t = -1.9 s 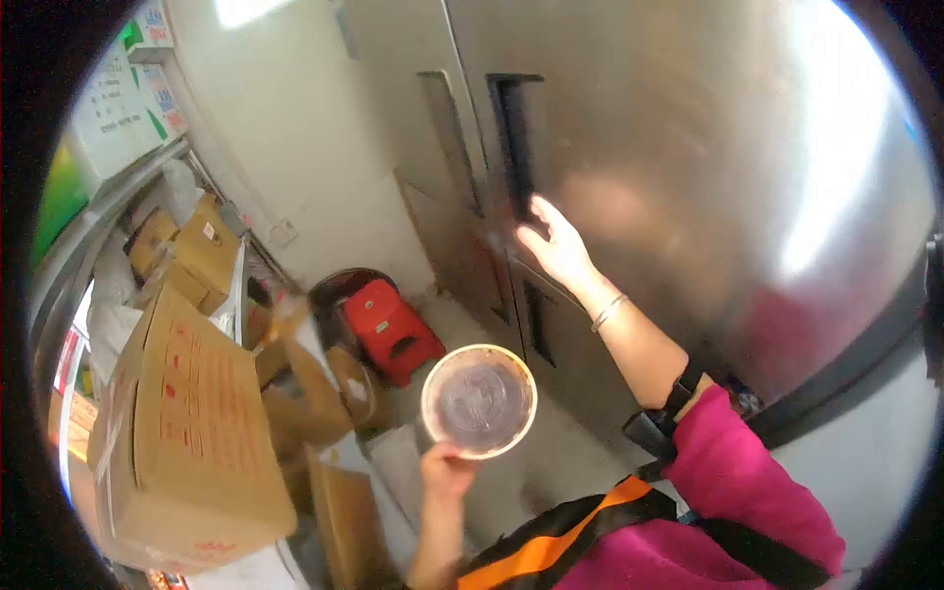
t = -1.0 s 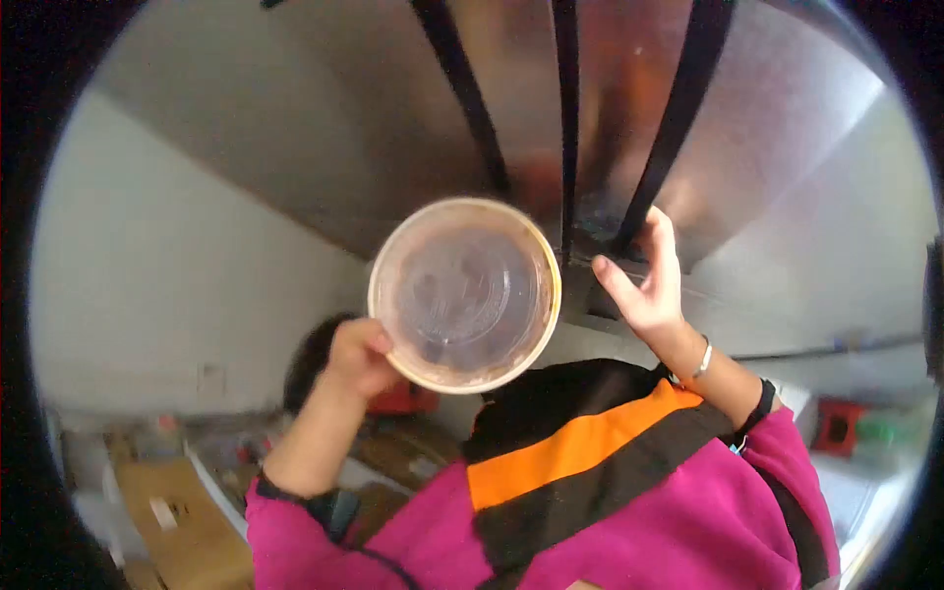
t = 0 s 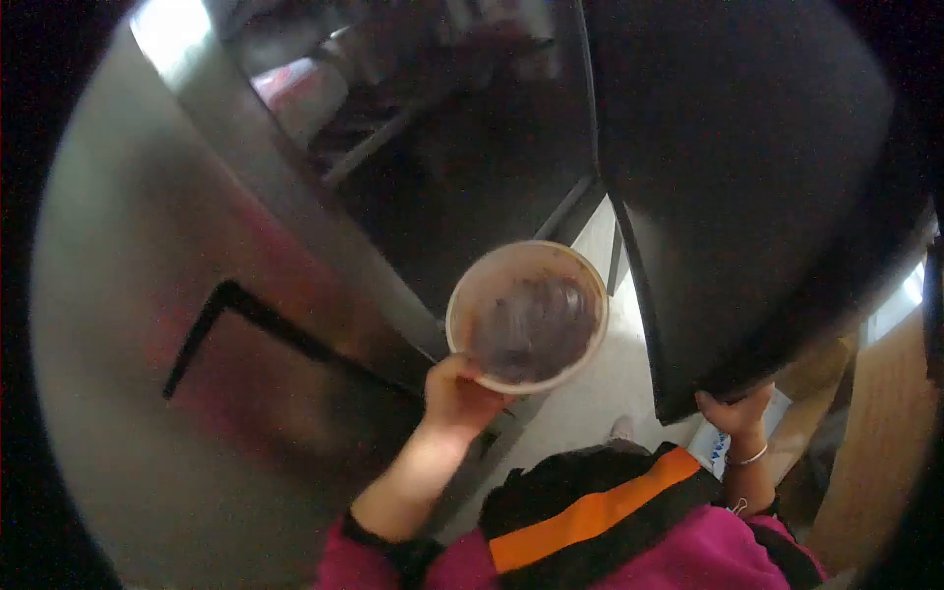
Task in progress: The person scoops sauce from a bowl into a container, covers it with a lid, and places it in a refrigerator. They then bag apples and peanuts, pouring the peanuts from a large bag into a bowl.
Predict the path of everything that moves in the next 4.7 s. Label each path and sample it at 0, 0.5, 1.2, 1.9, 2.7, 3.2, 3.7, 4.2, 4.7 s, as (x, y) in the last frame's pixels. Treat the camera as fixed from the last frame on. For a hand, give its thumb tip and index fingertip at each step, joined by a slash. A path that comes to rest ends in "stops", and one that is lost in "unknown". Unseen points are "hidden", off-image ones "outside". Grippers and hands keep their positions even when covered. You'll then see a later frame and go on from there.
red sauce container with clear lid: (527, 317) (487, 187) (495, 154) hidden hidden hidden hidden hidden hidden
stainless steel refrigerator door: (745, 206) (750, 213) (772, 173) (465, 92) (465, 92) hidden hidden hidden hidden
thin empty clear plastic bag: hidden hidden hidden hidden (845, 174) (845, 174) (845, 174) (845, 174) (871, 191)
left hand: (474, 369)/(506, 333) (476, 193)/(480, 183) (529, 237)/(534, 234) (553, 399)/(559, 389) (662, 248)/(661, 252) unknown
right hand: (703, 395)/(729, 352) (744, 392)/(760, 369) (727, 407)/(727, 387) (670, 302)/(674, 274) unknown

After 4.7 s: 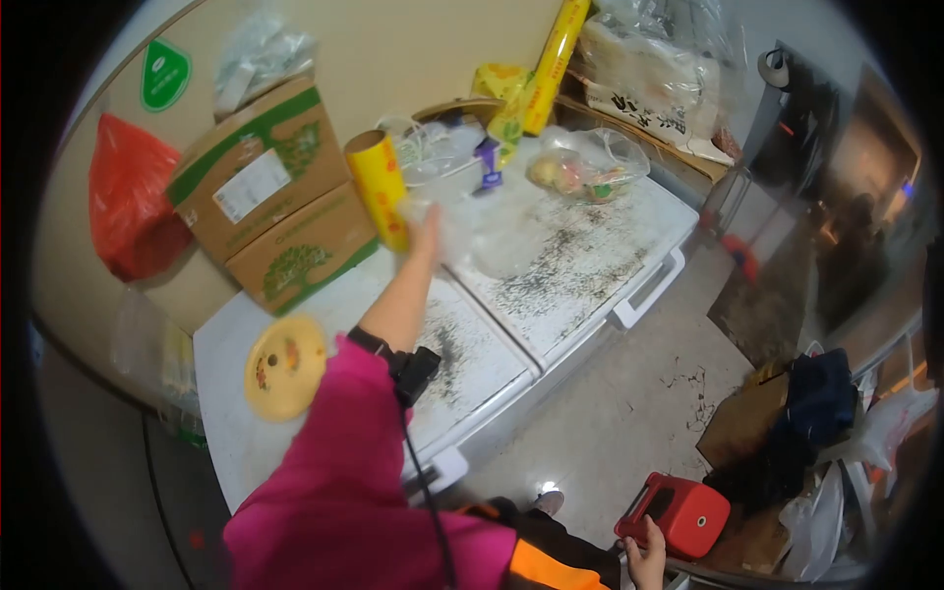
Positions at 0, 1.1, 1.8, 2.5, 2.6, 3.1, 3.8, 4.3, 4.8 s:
thin empty clear plastic bag: (469, 229) (570, 226) (579, 249) (525, 257) (488, 253) (438, 256) (438, 256) (438, 256) hidden
left hand: (435, 207)/(415, 206) (570, 209)/(566, 204) (593, 218)/(580, 206) (567, 239)/(538, 223) (526, 237)/(493, 216) (568, 176)/(559, 154) (571, 172)/(574, 156) (674, 211)/(677, 186) (757, 220)/(758, 213)
right hand: (631, 540)/(646, 521) (605, 204)/(602, 188) (631, 214)/(623, 207) (556, 233)/(545, 231) (554, 239)/(539, 232) (596, 209)/(588, 186) (592, 185)/(580, 157) (720, 264)/(718, 256) (765, 374)/(762, 376)

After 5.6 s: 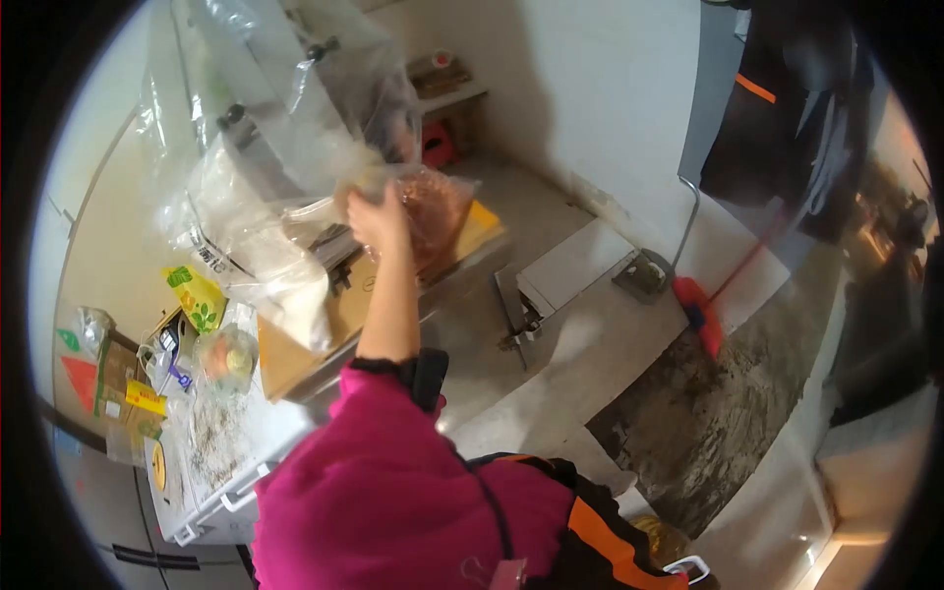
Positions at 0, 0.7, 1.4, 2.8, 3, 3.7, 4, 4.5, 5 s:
large clear peanut bag: (428, 214) (758, 281) (894, 342) (881, 214) (862, 194) (865, 168) (872, 164) (891, 179) (912, 213)
left hand: (393, 176)/(352, 189) (780, 226)/(775, 224) (910, 331)/(909, 331) (886, 201)/(885, 211) (883, 202)/(878, 205) (873, 168)/(874, 169) (873, 159)/(872, 161) (894, 178)/(895, 183) (915, 203)/(916, 208)
right hand: (659, 560)/(663, 556) (830, 324)/(833, 290) (914, 341)/(915, 339) (893, 204)/(894, 207) (879, 190)/(880, 194) (877, 173)/(878, 174) (884, 162)/(881, 160) (898, 177)/(896, 176) unknown

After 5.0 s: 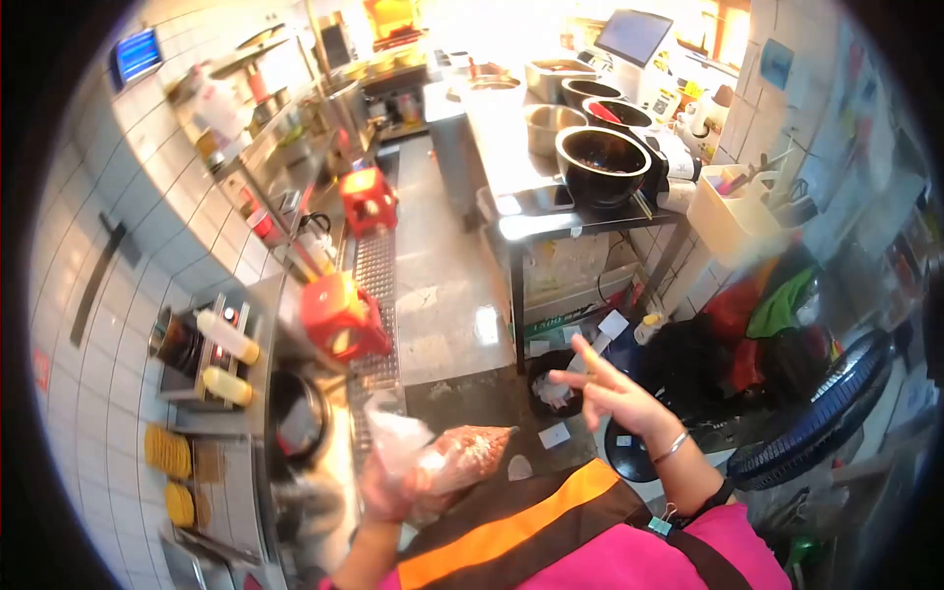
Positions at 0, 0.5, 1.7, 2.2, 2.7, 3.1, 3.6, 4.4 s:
large clear peanut bag: (443, 457) (408, 270) (412, 143) (479, 37) (625, 178) (637, 145) (627, 119) (618, 97)
small metal ladle: hidden (603, 157) (546, 148) (519, 178) (582, 215) hidden hidden (607, 94)
left hand: (364, 448)/(408, 439) (349, 259)/(390, 261) (385, 105)/(404, 122) outside/(492, 6) (611, 120)/(635, 139) (605, 123)/(641, 140) (609, 122)/(643, 132) (600, 106)/(629, 109)
right hand: (589, 388)/(582, 340) (615, 191)/(627, 178) (577, 131)/(574, 138) (532, 169)/(555, 167) (649, 163)/(652, 170) (669, 95)/(674, 109) (634, 52)/(649, 71) (614, 66)/(629, 74)

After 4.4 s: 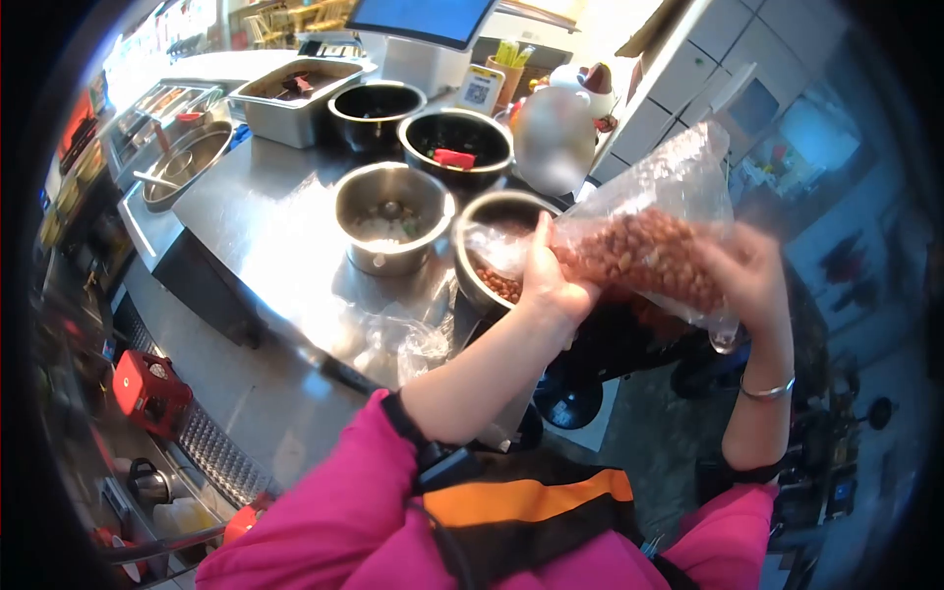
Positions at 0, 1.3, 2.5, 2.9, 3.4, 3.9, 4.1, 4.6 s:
large clear peanut bag: (642, 248) (585, 169) (581, 172) (528, 115) (555, 134) (597, 128) (601, 138) (594, 145)
small metal ladle: (724, 336) (631, 299) (620, 293) (630, 284) (643, 271) (657, 258) (674, 223) (667, 232)
left hand: (544, 218)/(597, 214) (553, 158)/(561, 161) (532, 200)/(526, 170) (486, 177)/(485, 156) (512, 191)/(506, 176) (535, 172)/(526, 142) (536, 182)/(529, 153) (520, 179)/(521, 161)
right hand: (701, 245)/(697, 239) (628, 198)/(614, 205) (611, 201)/(601, 208) (594, 270)/(596, 264) (622, 240)/(611, 237) (676, 166)/(649, 177) (729, 133)/(701, 137) (730, 136)/(703, 136)

